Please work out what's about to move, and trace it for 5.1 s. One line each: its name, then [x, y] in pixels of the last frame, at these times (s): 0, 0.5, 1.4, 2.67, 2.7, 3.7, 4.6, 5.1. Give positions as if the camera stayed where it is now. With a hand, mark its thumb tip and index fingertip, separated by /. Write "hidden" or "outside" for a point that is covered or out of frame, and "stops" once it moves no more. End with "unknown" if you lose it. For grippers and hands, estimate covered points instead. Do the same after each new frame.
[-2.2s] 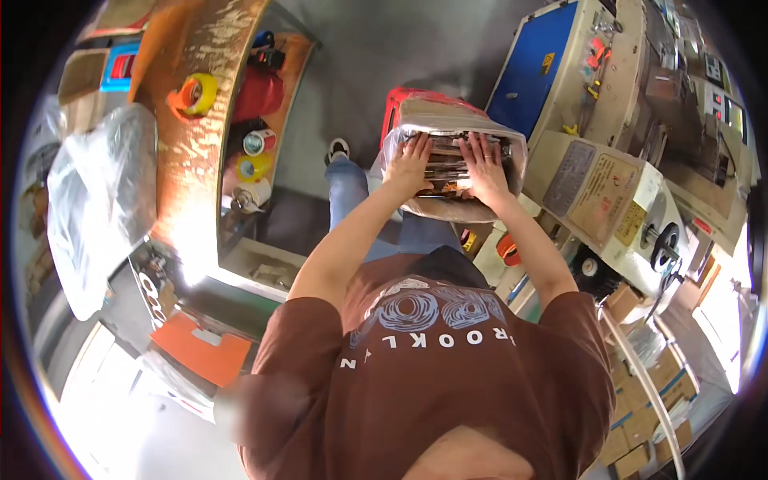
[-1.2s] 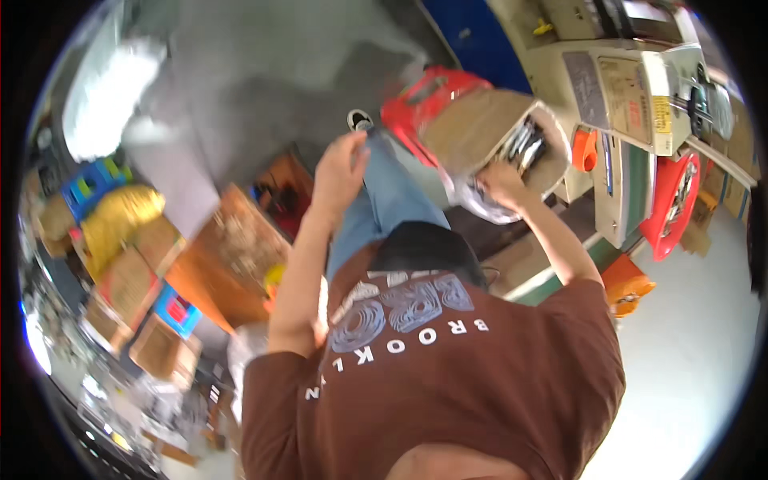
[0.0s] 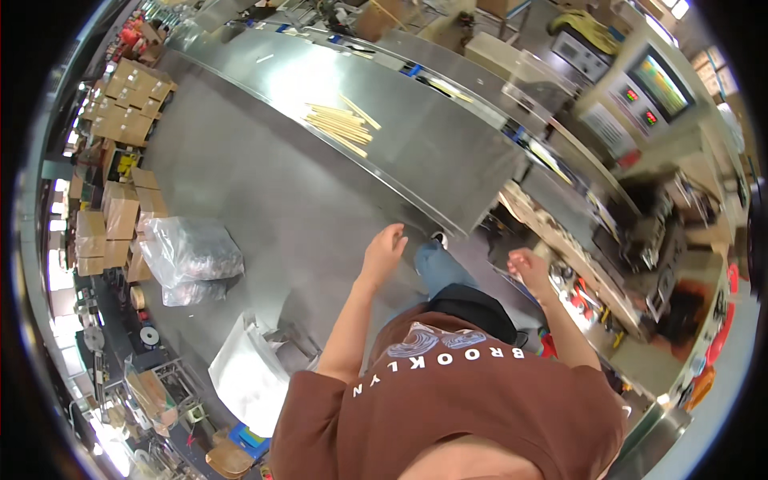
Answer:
black plastic spoon: hidden hidden hidden hidden hidden hidden [381, 48] [390, 89]
left hand: [404, 241]/[399, 228] [329, 95]/[328, 92] [326, 80]/[328, 75] [317, 95]/[319, 87] [318, 95]/[319, 87] [327, 81]/[329, 73] [351, 135]/[364, 120] [340, 138]/[347, 127]
right hand: [513, 260]/[510, 258] [376, 85]/[377, 83] [352, 46]/[355, 41] [355, 99]/[359, 92] [356, 94]/[360, 88] [380, 47]/[384, 50] [383, 69]/[385, 63] [347, 99]/[349, 97]

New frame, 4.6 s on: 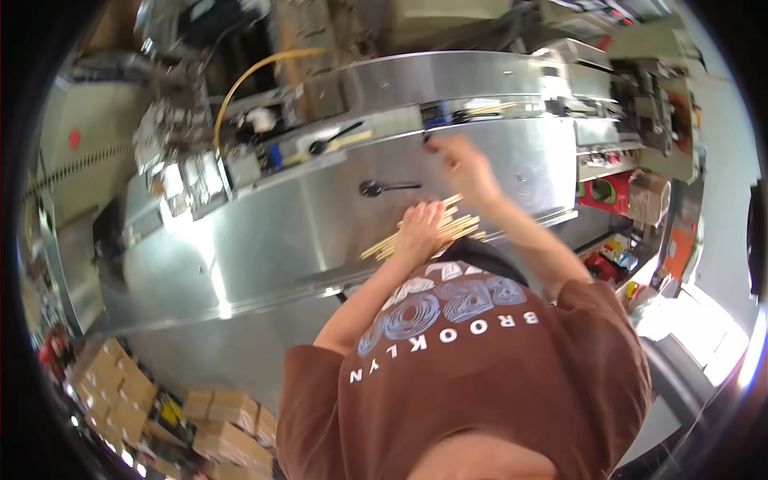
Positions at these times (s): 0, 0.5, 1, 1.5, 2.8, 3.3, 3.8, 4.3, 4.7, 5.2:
black plastic spoon: [428, 140] [516, 198] [573, 244] [442, 187] hidden [443, 189] [443, 189] [443, 189] hidden hidden
left hand: [447, 235]/[444, 212] [421, 240]/[412, 225] [526, 226]/[531, 216] [389, 192]/[389, 184] [601, 173]/[601, 162] [605, 171]/[603, 160] [592, 191]/[586, 187] [595, 159]/[594, 154] [602, 116]/[605, 97] [595, 107]/[598, 99]
right hand: [440, 159]/[430, 147] [388, 206]/[387, 202] [533, 226]/[531, 219] [589, 200]/[587, 195] [629, 114]/[629, 115] [628, 111]/[631, 114] [640, 118]/[637, 117] [640, 149]/[640, 146] [637, 169]/[637, 165] [637, 202]/[637, 199]

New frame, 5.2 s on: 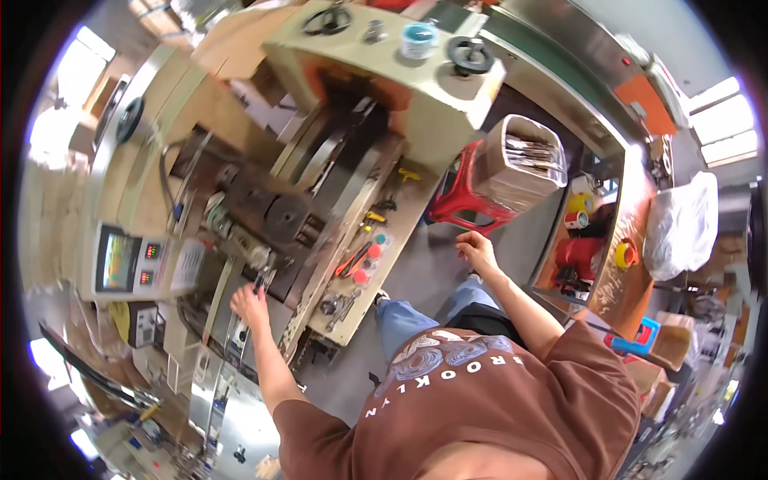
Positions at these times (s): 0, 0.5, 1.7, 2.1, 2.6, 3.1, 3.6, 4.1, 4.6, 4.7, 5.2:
wrapped cutlery packet: hidden hidden [480, 17] [487, 19] outside hidden hidden hidden hidden hidden hidden
bunch of wrapped cutlery packets: hidden [471, 6] [471, 6] [471, 6] [471, 6] [473, 25] [477, 22] [529, 54] [544, 72] [545, 73] [542, 57]
left hand: [260, 291]/[250, 287] [411, 293]/[413, 295] [514, 53]/[511, 54] [495, 31]/[492, 33] outside outside outside [502, 26]/[498, 19] [488, 32]/[483, 19] [488, 33]/[483, 20] [545, 60]/[538, 58]
right hand: [461, 244]/[459, 239] [583, 191]/[579, 189] [497, 37]/[499, 41] [486, 33]/[490, 37] [496, 12]/[494, 12] [479, 27]/[485, 32] [486, 22]/[487, 28] [540, 59]/[546, 66] [571, 80]/[573, 86] [568, 79]/[575, 88] [542, 58]/[541, 67]

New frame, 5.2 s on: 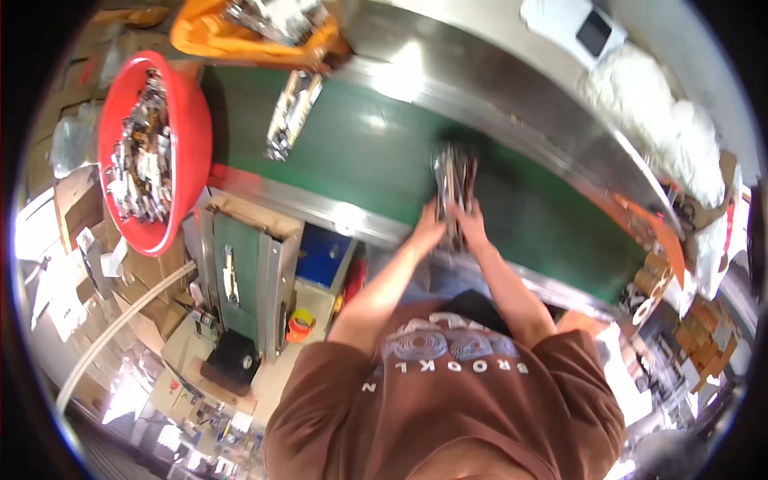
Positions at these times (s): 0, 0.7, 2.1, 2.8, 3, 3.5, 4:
bunch of wrapped cutlery packets: [454, 190] outside hidden hidden outside stops
left hand: [448, 220]/[442, 195] outside [488, 323]/[475, 313] [378, 353]/[369, 372] [379, 349]/[363, 363] [374, 369]/[359, 380] [437, 324]/[414, 323]
right hand: [446, 205]/[455, 195] outside [513, 184]/[507, 180] [496, 254]/[496, 249] [497, 263]/[497, 259] [535, 250]/[534, 247] [579, 226]/[577, 227]

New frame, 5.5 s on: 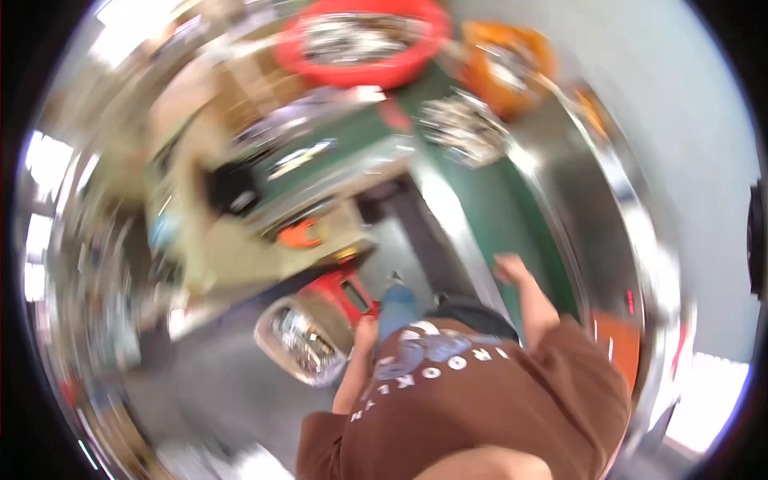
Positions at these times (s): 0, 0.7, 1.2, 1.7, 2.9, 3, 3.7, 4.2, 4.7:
wrapped cutlery packet: hidden hidden [480, 115] [490, 118] [485, 128] [485, 128] [481, 136] [452, 158] hidden
left hand: [374, 322]/[372, 321] [402, 293]/[398, 288] [398, 270]/[392, 267] [407, 212]/[402, 207] [473, 139]/[473, 146] [473, 139]/[474, 146] [471, 145]/[472, 150] [427, 179]/[422, 180] [397, 173]/[395, 173]
right hand: [496, 257]/[499, 270] [527, 323]/[524, 326] [498, 194]/[496, 197] [499, 136]/[503, 130] [485, 150]/[484, 152] [485, 151]/[484, 152] [487, 156]/[484, 157] [465, 159]/[465, 167] [405, 116]/[393, 126]

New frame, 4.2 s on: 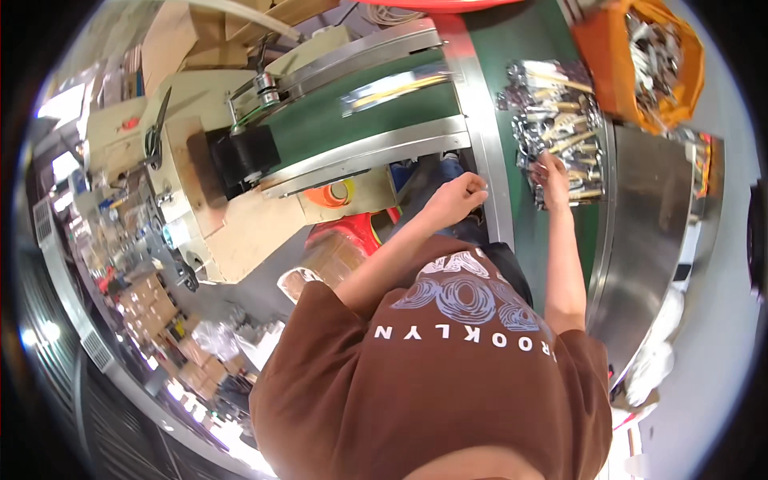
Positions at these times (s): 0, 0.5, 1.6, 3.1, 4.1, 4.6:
wrapped cutlery packet: hidden hidden [549, 227] [528, 304] [530, 207] [539, 190]
wrapped cutlery packet: hidden hidden hidden hidden [570, 238] [576, 276]
left hand: [484, 195]/[479, 185] [449, 170]/[449, 163] [521, 245]/[519, 239] [506, 321]/[505, 314] [521, 217]/[523, 208] [549, 227]/[554, 203]
right hand: [546, 153]/[542, 155] [485, 77]/[464, 78] [566, 239]/[556, 232] [569, 349]/[572, 346] [551, 244]/[563, 254] [557, 267]/[560, 276]

